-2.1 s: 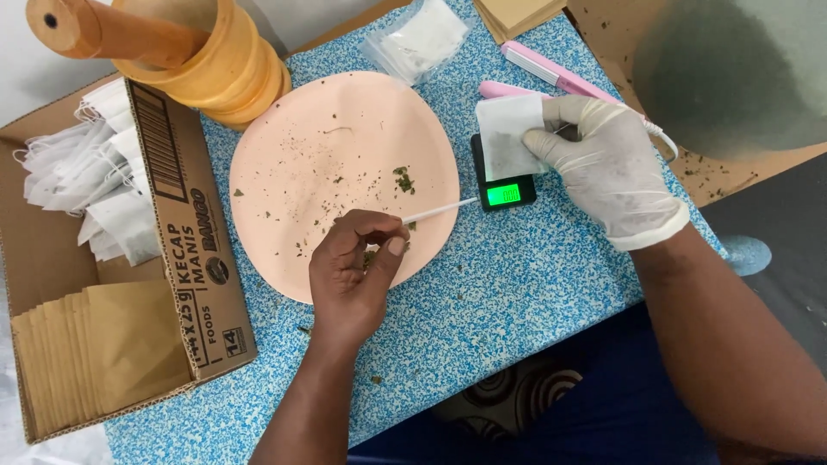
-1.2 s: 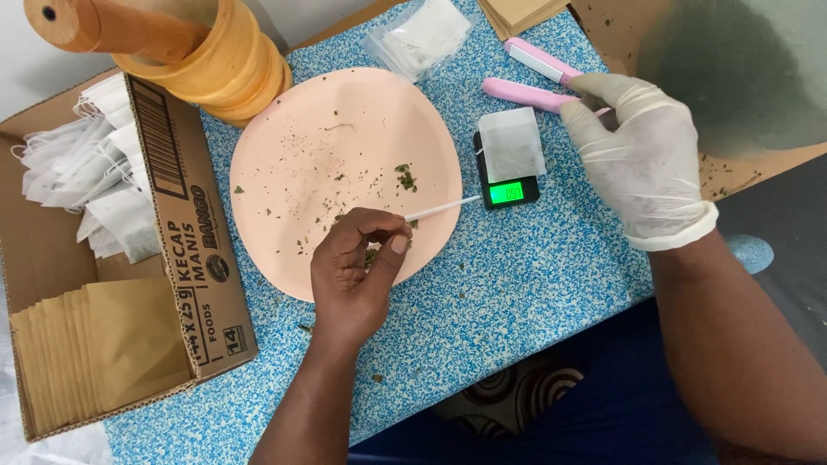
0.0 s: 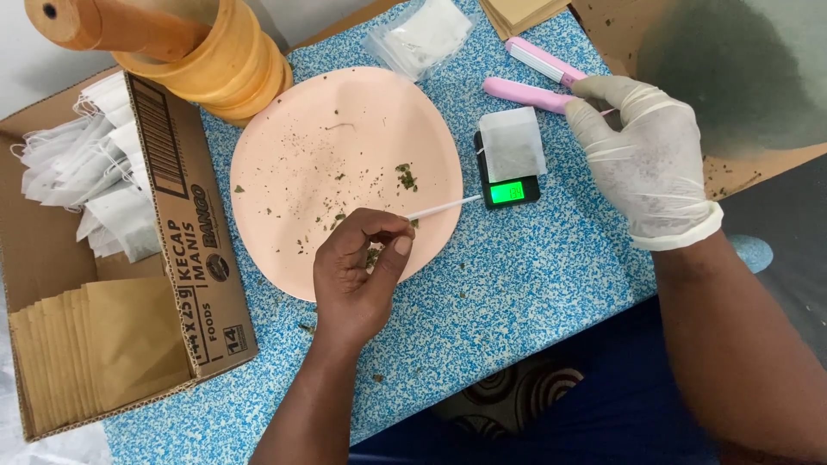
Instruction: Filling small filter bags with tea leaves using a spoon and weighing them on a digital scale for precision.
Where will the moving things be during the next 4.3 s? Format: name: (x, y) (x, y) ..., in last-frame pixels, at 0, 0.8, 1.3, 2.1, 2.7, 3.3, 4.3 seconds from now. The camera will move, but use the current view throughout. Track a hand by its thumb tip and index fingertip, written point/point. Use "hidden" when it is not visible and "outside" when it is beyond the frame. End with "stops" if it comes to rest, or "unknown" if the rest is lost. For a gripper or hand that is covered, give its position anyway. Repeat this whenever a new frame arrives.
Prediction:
white filter tea bag: (512, 143) (512, 143) (512, 143) (509, 146) (503, 136) (383, 209) (273, 194)
white plastic spoon: (419, 214) (419, 214) (419, 214) (419, 214) (419, 214) hidden (398, 222)
left hand: (404, 237)/(407, 227) (407, 238)/(410, 228) (408, 238)/(411, 228) (407, 238)/(410, 228) (411, 240)/(411, 222) (407, 244)/(382, 178) (261, 205)/(269, 188)
right hand: (568, 103)/(573, 82) (562, 107)/(569, 81) (542, 134)/(546, 111) (532, 136)/(535, 120) (515, 148)/(511, 115) (420, 229)/(422, 217) (410, 218)/(401, 212)

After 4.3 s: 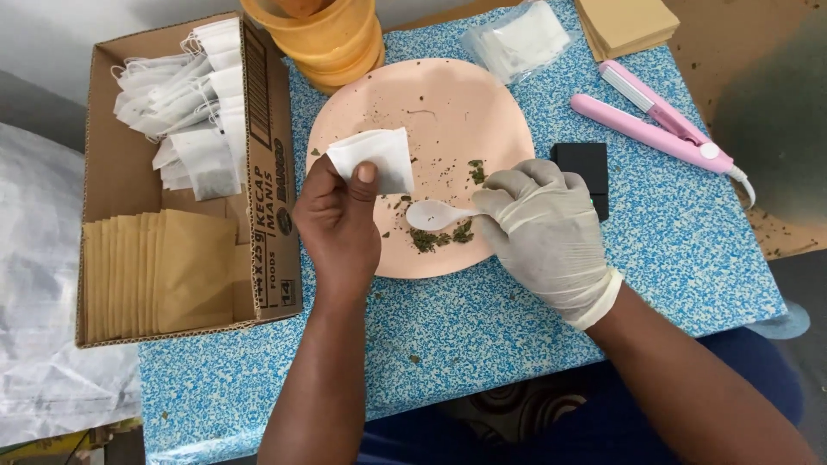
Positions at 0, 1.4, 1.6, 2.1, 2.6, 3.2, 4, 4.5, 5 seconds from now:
white filter tea bag: (376, 160) (405, 228) (417, 230) (396, 189) (409, 187) (457, 213) stops
white plastic spoon: (468, 213) (470, 214) (465, 219) (473, 216) (502, 188) (520, 165) (516, 171) stops
left hand: (365, 167)/(369, 154) (393, 207)/(419, 209) (407, 210)/(429, 212) (381, 182)/(397, 173) (392, 177)/(391, 191) (440, 199)/(423, 224) (440, 198)/(438, 220) (441, 199)/(425, 227) (442, 200)/(427, 228)
right hand: (483, 211)/(476, 204) (488, 213)/(488, 213) (480, 216)/(479, 215) (486, 203)/(485, 203) (522, 185)/(517, 176) (546, 169)/(537, 155) (536, 175)/(530, 157) stops

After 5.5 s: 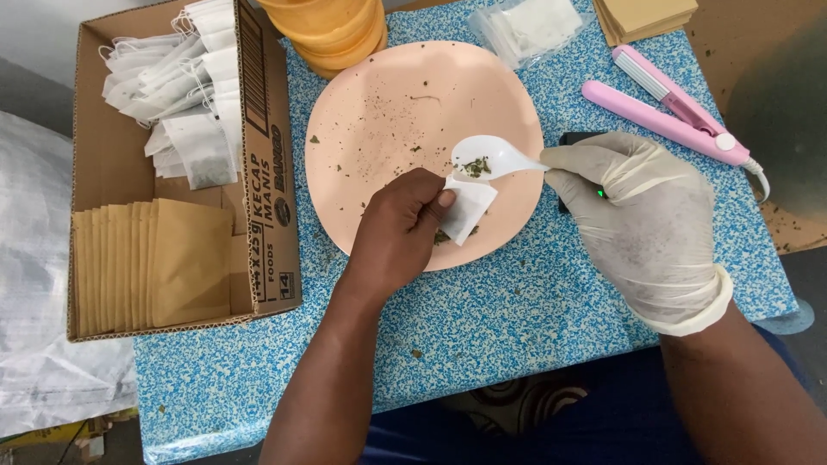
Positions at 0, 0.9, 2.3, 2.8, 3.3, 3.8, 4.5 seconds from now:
white filter tea bag: (465, 208) (466, 208) (466, 209) (426, 170) (431, 172) (445, 185) (445, 182)
white plastic spoon: (526, 163) (531, 165) (532, 168) (502, 190) (499, 201) (499, 201) (490, 192)
left hand: (448, 192)/(434, 220) (449, 191)/(431, 221) (449, 194)/(435, 221) (409, 165)/(424, 165) (419, 172)/(419, 158) (434, 181)/(431, 171) (435, 179)/(430, 171)
right hand: (543, 170)/(542, 150) (559, 173)/(549, 154) (554, 179)/(541, 159) (516, 188)/(508, 182) (584, 159)/(574, 140) (650, 165)/(637, 149) (529, 239)/(522, 220)

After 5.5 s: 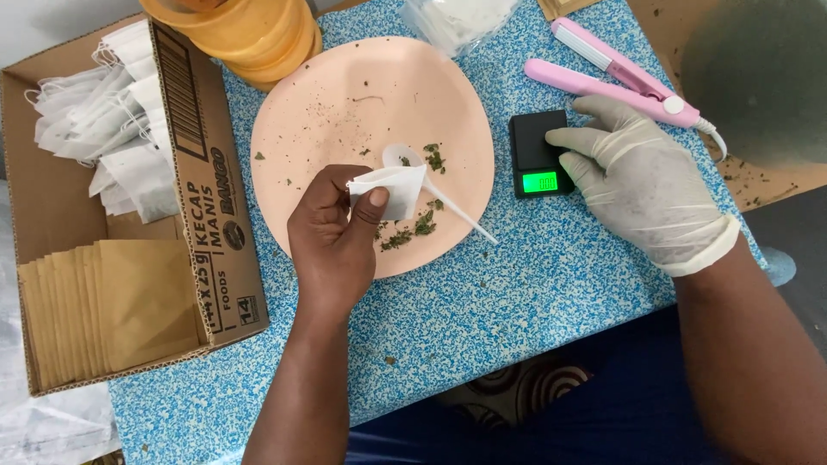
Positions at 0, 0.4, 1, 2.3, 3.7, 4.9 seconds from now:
white filter tea bag: (392, 191) (394, 192) (398, 192) (409, 199) (416, 202) (424, 205)
left hand: (379, 191)/(376, 183) (381, 191)/(378, 180) (385, 191)/(384, 182) (397, 196)/(397, 189) (404, 200)/(405, 195) (412, 203)/(412, 198)
right hand: (569, 157)/(553, 136) (561, 156)/(552, 133) (563, 154)/(552, 133) (558, 159)/(552, 133) stops

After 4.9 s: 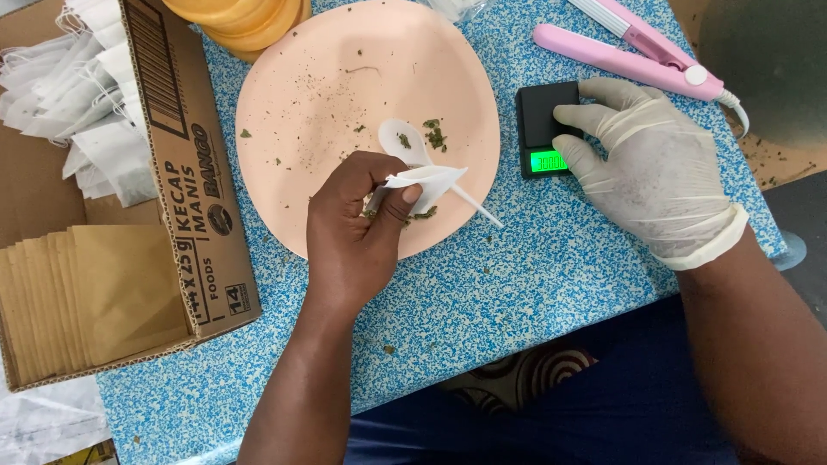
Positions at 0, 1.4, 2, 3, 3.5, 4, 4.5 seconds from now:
white filter tea bag: (426, 186) (434, 189) (430, 187) (423, 185) (422, 192) (441, 198) (429, 194)
left hand: (413, 184)/(413, 178) (419, 186)/(421, 182) (413, 186)/(417, 180) (407, 181)/(410, 174) (410, 185)/(407, 169) (431, 198)/(424, 174) (418, 191)/(411, 172)
right hand: (566, 141)/(562, 105) (565, 144)/(564, 107) (569, 138)/(566, 100) (600, 111)/(596, 84) (471, 206)/(456, 177) (481, 194)/(466, 182) (592, 145)/(577, 113)

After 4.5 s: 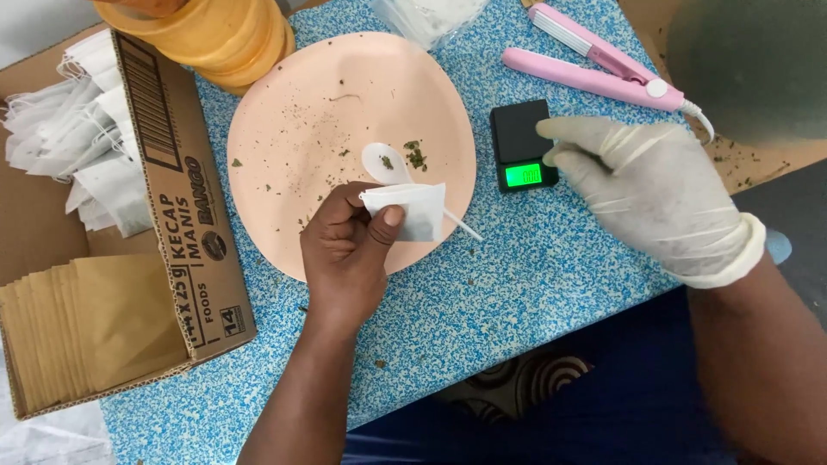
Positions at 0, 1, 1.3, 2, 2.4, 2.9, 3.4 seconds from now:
white filter tea bag: (407, 212) (423, 222) (448, 193) (534, 121) (529, 125) stops
left hand: (396, 211)/(389, 192) (413, 224)/(406, 198) (427, 229)/(411, 186) (412, 216)/(402, 178) stops
right hand: (558, 158)/(543, 129) (445, 234)/(435, 196) (463, 211)/(452, 177) (547, 132)/(519, 77) (551, 130)/(549, 87) (576, 109)/(576, 74) (581, 103)/(579, 76)

